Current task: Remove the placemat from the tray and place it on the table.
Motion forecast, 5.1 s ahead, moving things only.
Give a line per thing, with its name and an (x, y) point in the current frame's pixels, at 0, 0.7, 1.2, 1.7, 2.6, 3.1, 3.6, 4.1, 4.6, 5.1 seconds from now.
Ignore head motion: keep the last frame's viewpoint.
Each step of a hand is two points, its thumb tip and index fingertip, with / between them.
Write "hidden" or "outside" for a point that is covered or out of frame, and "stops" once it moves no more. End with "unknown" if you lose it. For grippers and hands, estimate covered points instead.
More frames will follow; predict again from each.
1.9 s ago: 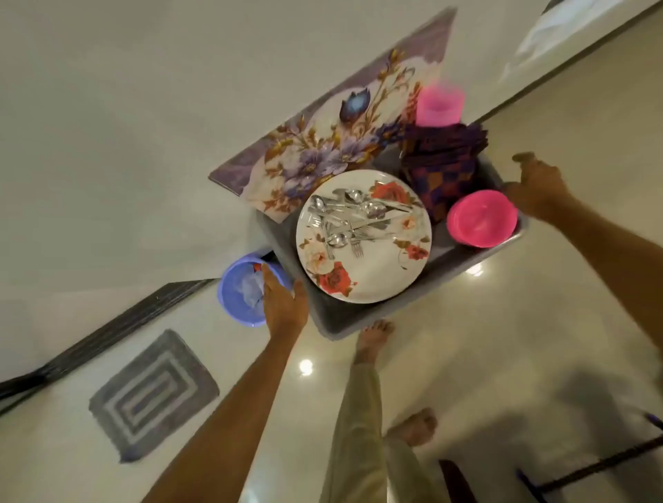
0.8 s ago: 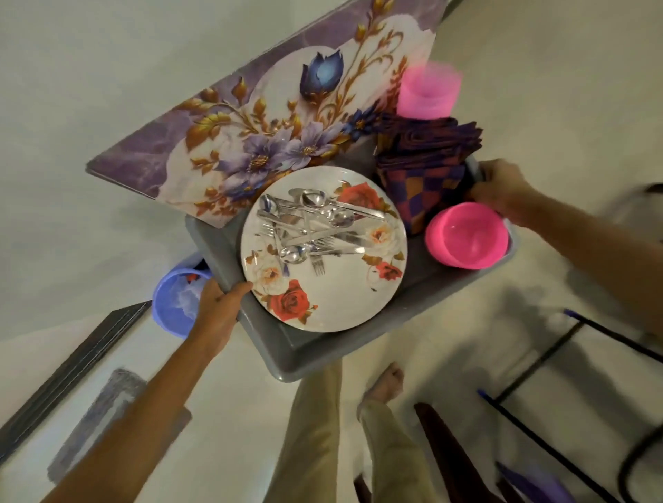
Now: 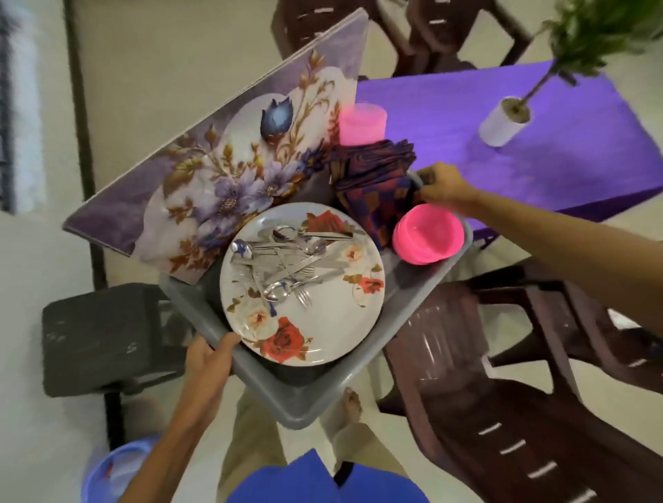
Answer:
grey plastic tray with tableware: (316, 282) (500, 359) (497, 382) (482, 368) stops
floral placemat: (236, 171) (480, 259) (480, 298) (465, 290) (481, 299) (469, 311) (483, 339) (493, 357) (517, 362) (533, 368)
left hand: (239, 335)/(236, 339) (438, 372)/(419, 386) (442, 392)/(428, 402) (423, 380)/(410, 397) (408, 334)/(399, 333) (401, 339)/(389, 328) (408, 337)/(397, 328) (407, 347)/(419, 341) (415, 359)/(410, 358) (410, 359)/(411, 349)
right hand: (422, 201)/(421, 197) (604, 323)/(606, 325) (563, 355)/(564, 352) (545, 344)/(549, 342) (566, 279)/(567, 281) (588, 306)/(582, 301) (617, 387)/(601, 375) (630, 409)/(617, 394) (659, 397)/(654, 383) outside

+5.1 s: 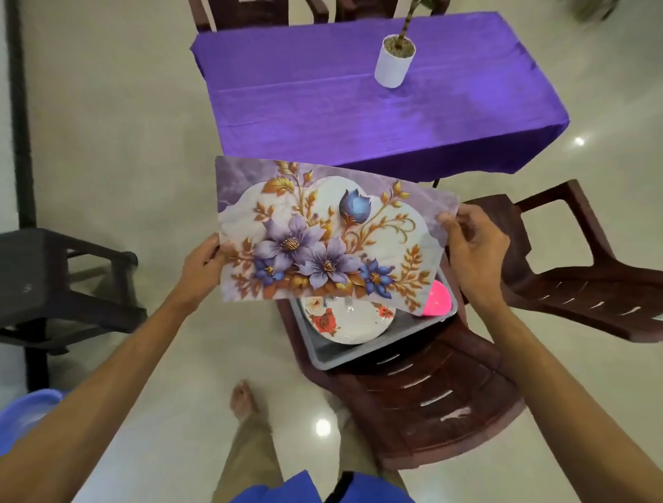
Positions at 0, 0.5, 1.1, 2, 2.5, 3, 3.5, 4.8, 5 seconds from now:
floral placemat: (331, 236) (158, 159) outside outside outside (266, 61) (297, 119) (280, 44) (280, 44)
floral placemat: hidden hidden hidden hidden hidden outside outside (297, 40) (266, 1)
pair of stacked floral placemats: hidden hidden hidden hidden hidden hidden hidden (274, 9) outside
left hand: (229, 242)/(237, 237) (36, 206)/(53, 205) (47, 8)/(66, 13) outside outside outside outside outside outside
right hand: (447, 211)/(446, 214) (286, 234)/(282, 232) (218, 30)/(240, 44) outside/(247, 4) (255, 22)/(264, 40) unknown

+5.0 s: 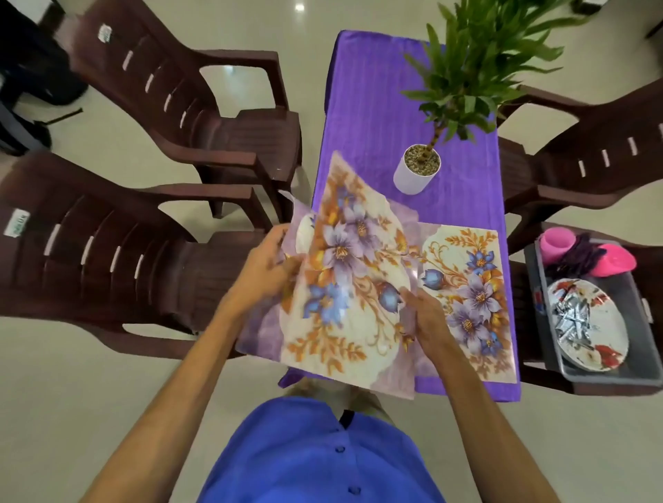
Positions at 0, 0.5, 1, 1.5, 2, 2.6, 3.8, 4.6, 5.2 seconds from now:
floral placemat: (354, 280) (360, 296) (360, 295) (360, 295) (360, 295) (360, 295) (356, 271) stops
pair of stacked floral placemats: (271, 316) (247, 207) (283, 229) (335, 98) (374, 126) stops
left hand: (305, 257)/(301, 234) (223, 210)/(217, 183) (236, 200)/(232, 187) (204, 209)/(209, 208) (219, 235)/(225, 238) (293, 262)/(293, 266) (312, 342)/(303, 299) (304, 345)/(300, 302) (305, 343)/(305, 303)
right hand: (402, 290)/(398, 293) (404, 302)/(412, 302) (333, 275)/(329, 267) (361, 94)/(365, 87) (373, 171)/(367, 171) (401, 282)/(403, 288) (381, 352)/(394, 313) (393, 357)/(399, 313) (396, 364)/(399, 317)

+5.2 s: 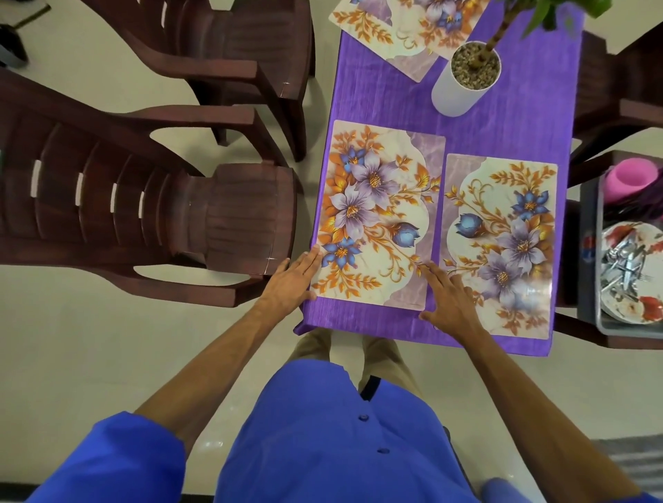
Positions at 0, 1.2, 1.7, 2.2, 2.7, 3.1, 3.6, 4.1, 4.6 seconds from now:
floral placemat: (497, 244) (499, 246) (507, 246) (511, 240) (513, 234) stops
left hand: (320, 296)/(319, 253) (409, 287)/(407, 255) (455, 327)/(453, 266) (462, 326)/(456, 268) (457, 311)/(455, 261) (452, 318)/(456, 261) (456, 319)/(456, 263) (454, 317)/(455, 262) (454, 312)/(441, 264)
right hand: (417, 319)/(425, 269) (502, 325)/(528, 283) (529, 344)/(552, 293) (532, 333)/(551, 293) (533, 326)/(549, 289) (539, 327)/(550, 289) stops

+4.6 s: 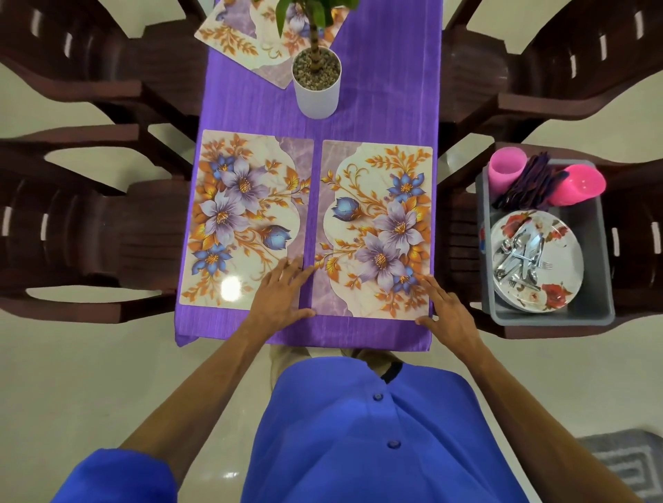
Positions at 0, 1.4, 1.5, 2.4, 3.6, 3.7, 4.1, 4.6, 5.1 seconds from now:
left hand: (320, 311)/(309, 263) (319, 311)/(310, 262) (319, 311)/(310, 262) (316, 311)/(309, 262) (172, 316)/(187, 274) (176, 311)/(185, 273) (176, 295)/(191, 271) (174, 297)/(186, 265) (185, 249)/(188, 189)
right hand: (418, 322)/(421, 278) (430, 318)/(426, 278) (430, 313)/(429, 271) (417, 196)/(427, 177) (296, 279)/(305, 235) (297, 282)/(304, 235) (300, 285)/(305, 233) (293, 282)/(299, 230) (293, 280)/(300, 231)

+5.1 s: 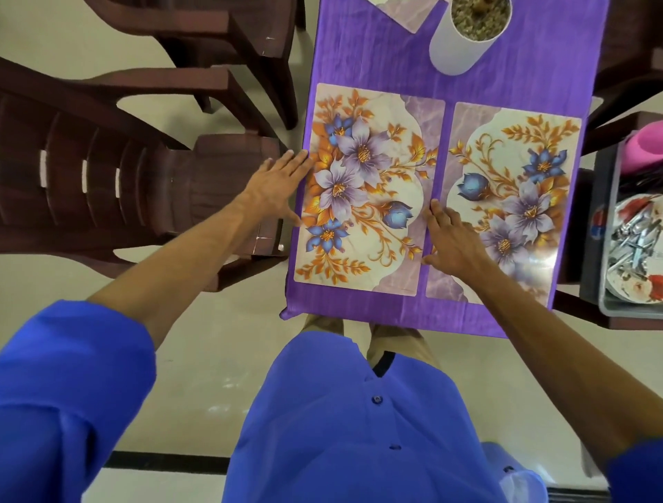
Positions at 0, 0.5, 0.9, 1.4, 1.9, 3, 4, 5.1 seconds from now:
floral placemat: (371, 189) (373, 186) (373, 184) (372, 186) (371, 186) (372, 187) (279, 265) hidden
left hand: (306, 224)/(309, 156) (310, 238)/(317, 157) (311, 238)/(318, 157) (312, 237)/(317, 157) (312, 236)/(316, 158) (311, 239)/(315, 159) (59, 327)/(17, 279) outside
right hand: (420, 264)/(429, 211) (419, 265)/(427, 211) (420, 263)/(428, 207) (422, 254)/(432, 206) (425, 246)/(433, 202) (430, 247)/(434, 198) (91, 322)/(87, 272) outside

